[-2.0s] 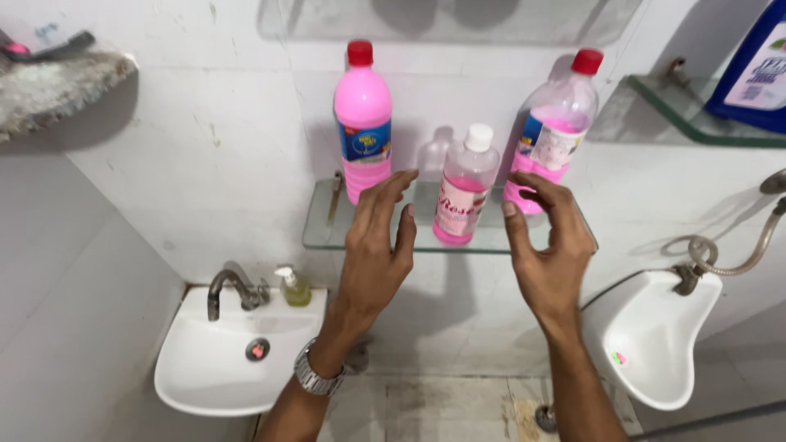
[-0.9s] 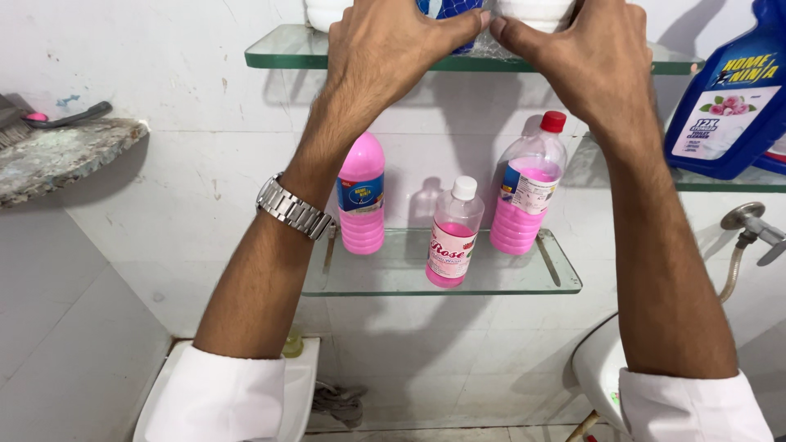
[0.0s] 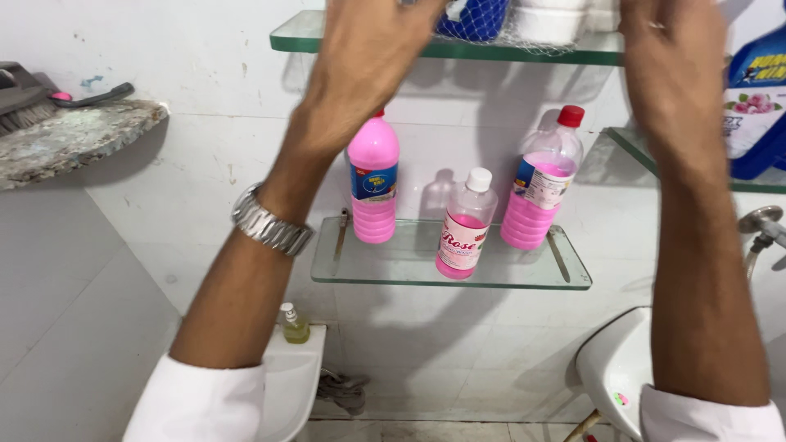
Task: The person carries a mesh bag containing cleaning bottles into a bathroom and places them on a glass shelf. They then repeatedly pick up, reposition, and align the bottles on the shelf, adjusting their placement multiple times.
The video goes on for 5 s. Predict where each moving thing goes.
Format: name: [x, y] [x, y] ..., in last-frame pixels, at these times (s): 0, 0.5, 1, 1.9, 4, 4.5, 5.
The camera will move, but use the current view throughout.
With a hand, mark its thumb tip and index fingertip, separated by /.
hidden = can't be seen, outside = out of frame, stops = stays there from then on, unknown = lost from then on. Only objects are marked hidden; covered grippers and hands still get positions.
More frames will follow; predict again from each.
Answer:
mesh bag with blue and white containers: [510, 21] [510, 21] [510, 21] [510, 21] [508, 54] hidden hidden
left hand: outside/[418, 8] outside outside [358, 14]/[336, 25] unknown
right hand: [626, 3]/[637, 22] outside unknown

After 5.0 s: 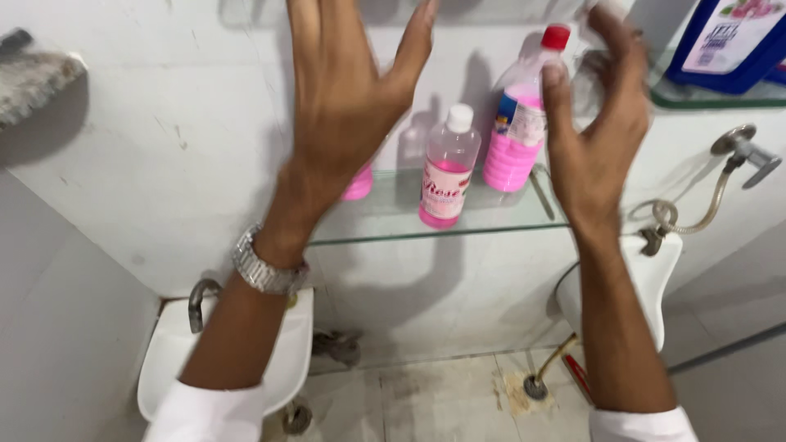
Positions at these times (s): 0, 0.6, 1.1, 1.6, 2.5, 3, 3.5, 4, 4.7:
full pink cleaner bottle with red cap and blue label: [359, 182] [359, 182] [359, 182] [359, 182] [348, 139] [341, 157] [338, 166] stops
small Rose hand wash bottle with white cap: [448, 171] [456, 167] [452, 167] [455, 165] [432, 141] stops
left hand: [390, 15]/outside [431, 220]/[423, 186] [430, 224]/[419, 186] [423, 225]/[418, 189] [365, 181]/[320, 143] [368, 209]/[331, 162] [335, 223]/[316, 182] [337, 224]/[318, 183] [463, 231]/[469, 203]
right hand: [548, 77]/[600, 26] [437, 225]/[467, 192] [434, 228]/[467, 187] [431, 222]/[464, 191] [414, 206]/[433, 186] [359, 230]/[372, 175] [344, 231]/[361, 182] [341, 232]/[361, 182] [518, 185]/[559, 152]

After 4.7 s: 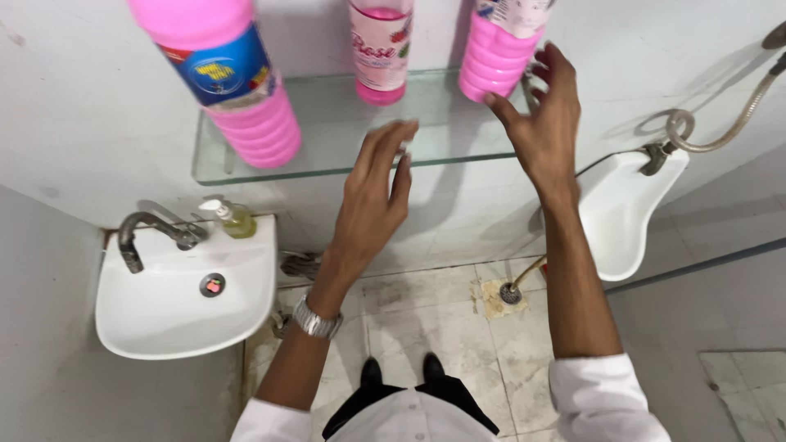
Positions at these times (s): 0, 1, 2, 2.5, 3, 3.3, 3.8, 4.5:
full pink cleaner bottle with red cap and blue label: [221, 68] [221, 68] [221, 68] [221, 68] [221, 68] [221, 68] [233, 52] [240, 59]
partly filled pink cleaner bottle with red cap: [506, 25] [515, 41] [515, 53] [519, 37] stops
left hand: [408, 161]/[414, 124] [479, 129]/[458, 83] [475, 127]/[464, 87] [354, 103]/[331, 55] [353, 110]/[344, 63] [271, 170]/[275, 158] [241, 141]/[222, 100] [248, 147]/[226, 107]
right hand: [485, 96]/[541, 48] [490, 134]/[514, 77] [489, 143]/[520, 80] [410, 128]/[415, 91] [387, 91]/[393, 50] [347, 142]/[352, 106] [257, 154]/[281, 86] [263, 157]/[283, 97]

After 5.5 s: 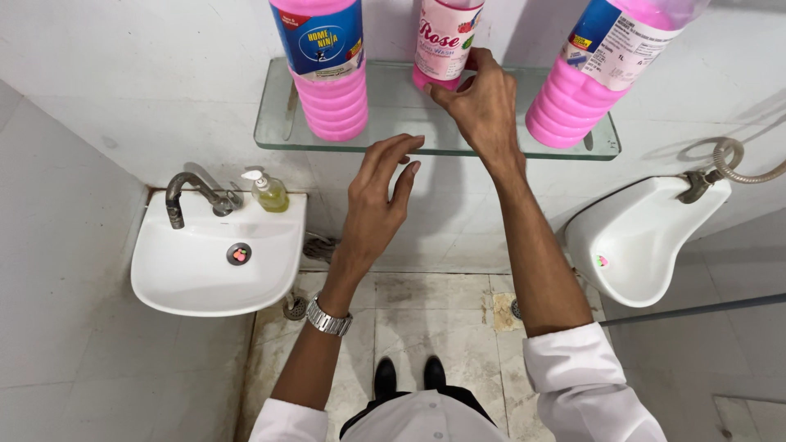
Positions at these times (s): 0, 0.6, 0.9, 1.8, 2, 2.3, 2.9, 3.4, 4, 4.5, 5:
small Rose hand wash bottle with white cap: [447, 32] [474, 22] stops
partly filled pink cleaner bottle with red cap: [608, 55] [608, 55] [591, 67] [678, 33] stops
left hand: [417, 164]/[420, 136] [564, 146]/[524, 85] [570, 150]/[533, 95] [580, 151]/[559, 103] [668, 171]/[682, 130] outside outside outside outside outside outside
right hand: [433, 86]/[464, 55] [597, 143]/[620, 122] [572, 142]/[592, 104] [601, 148]/[633, 99] [668, 146]/[688, 105] outside outside outside outside outside outside

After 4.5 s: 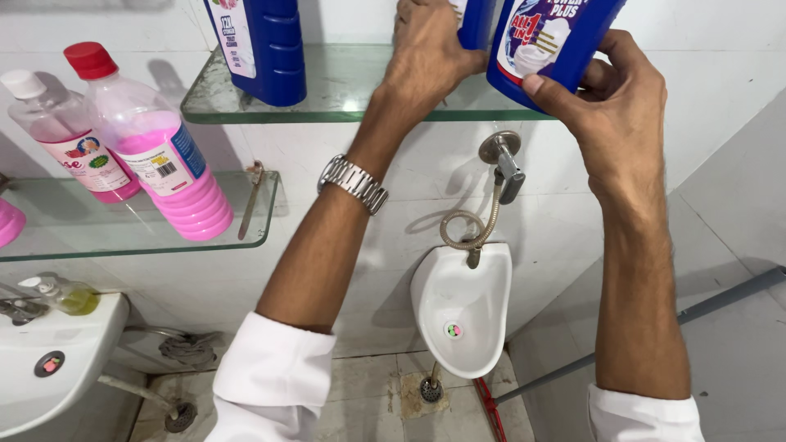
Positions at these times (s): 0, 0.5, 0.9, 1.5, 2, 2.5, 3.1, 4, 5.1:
blue Home Ninja toilet cleaner bottle: [258, 39] [258, 39] [258, 39] [274, 65] [251, 59] [251, 59] [251, 59] [251, 59] [279, 52]
blue Power Plus toilet cleaner bottle: [469, 17] [425, 27] [425, 27] [450, 40] [465, 48] [515, 52] [523, 53] [524, 48] [535, 59]
blue Power Plus toilet cleaner bottle: [550, 44] [478, 50] [396, 64] [393, 69] [393, 63] [390, 53] [399, 50] [398, 48] [409, 51]
left hand: [495, 65]/[444, 21] [381, 108]/[377, 59] [312, 90]/[195, 21] [331, 93]/[234, 38] [425, 108]/[339, 27] [427, 74]/[364, 5] [428, 78]/[389, 28] [427, 89]/[376, 24] [322, 80]/[238, 22]
right hand: [532, 82]/[567, 38] [472, 92]/[507, 47] [386, 81]/[420, 37] [389, 89]/[429, 44] [453, 56]/[479, 45] [510, 89]/[546, 45] [517, 88]/[556, 50] [519, 89]/[556, 55] [402, 84]/[428, 36]

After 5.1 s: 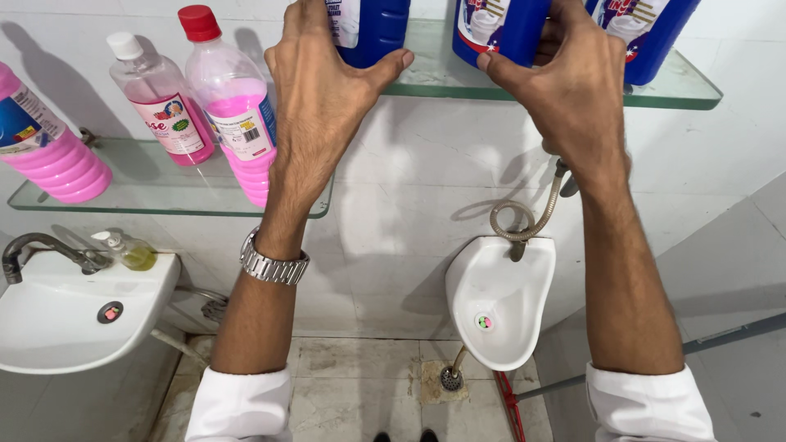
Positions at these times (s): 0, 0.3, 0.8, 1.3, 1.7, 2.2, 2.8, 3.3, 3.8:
blue Home Ninja toilet cleaner bottle: [368, 25] [377, 28] [379, 34] [378, 29] [376, 28] [373, 36] [367, 43] stops
blue Power Plus toilet cleaner bottle: [500, 29] [505, 31] [505, 38] [520, 32] [520, 32] [520, 32] [511, 50] [533, 44] [508, 42]
left hand: [405, 56]/outside [415, 56]/outside [413, 64]/[354, 18] [321, 4]/[328, 38] [311, 8]/[320, 76] [316, 15]/[322, 69] [499, 73]/[486, 33] [505, 23]/[499, 49] [587, 96]/[587, 30]
right hand: [489, 63]/[523, 13] [492, 61]/[531, 7] [497, 59]/[537, 19] [400, 67]/[436, 1] [376, 61]/[412, 29] [371, 56]/[402, 18] [512, 56]/[550, 33] [506, 48]/[540, 31] [653, 66]/[727, 15]

